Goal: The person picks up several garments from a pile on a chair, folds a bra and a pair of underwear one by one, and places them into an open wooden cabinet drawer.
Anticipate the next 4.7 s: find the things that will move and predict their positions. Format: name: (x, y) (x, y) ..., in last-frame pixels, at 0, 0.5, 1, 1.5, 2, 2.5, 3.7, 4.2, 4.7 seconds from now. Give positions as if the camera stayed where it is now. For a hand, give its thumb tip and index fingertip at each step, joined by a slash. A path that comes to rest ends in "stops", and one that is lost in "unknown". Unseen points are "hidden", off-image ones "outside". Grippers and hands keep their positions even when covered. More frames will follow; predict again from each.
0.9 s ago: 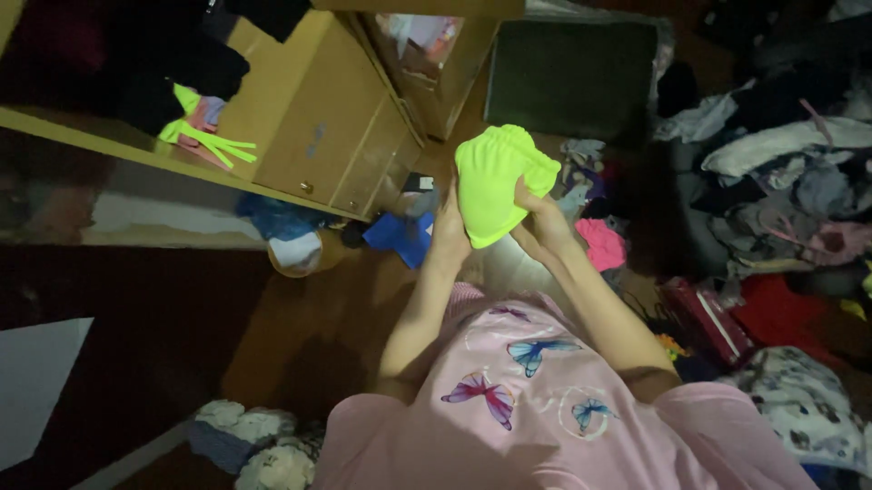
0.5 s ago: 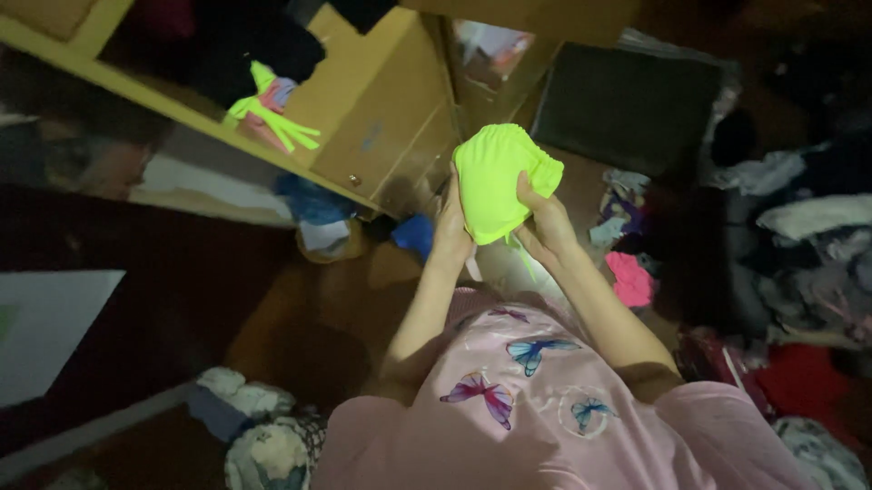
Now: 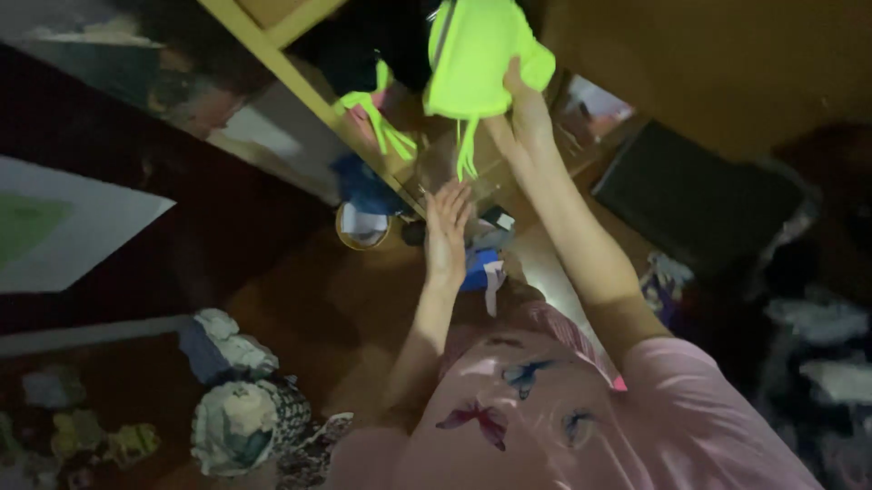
neon yellow-green bra: (481, 61) (486, 73) (491, 84) (491, 84) hidden hidden hidden hidden hidden
gray garment: (851, 479) (851, 479) (851, 479) (851, 479) (851, 479) (851, 479) outside hidden hidden
left hand: (424, 199)/(453, 182) (372, 213)/(394, 188) (426, 207)/(444, 193) (615, 298)/(627, 302) (782, 447)/(780, 454) (733, 461)/(758, 455) outside unknown
right hand: (517, 65)/(498, 54) outside (396, 53)/(389, 50) (688, 304)/(678, 294) outside/(819, 487) outside (757, 455)/(758, 455) unknown

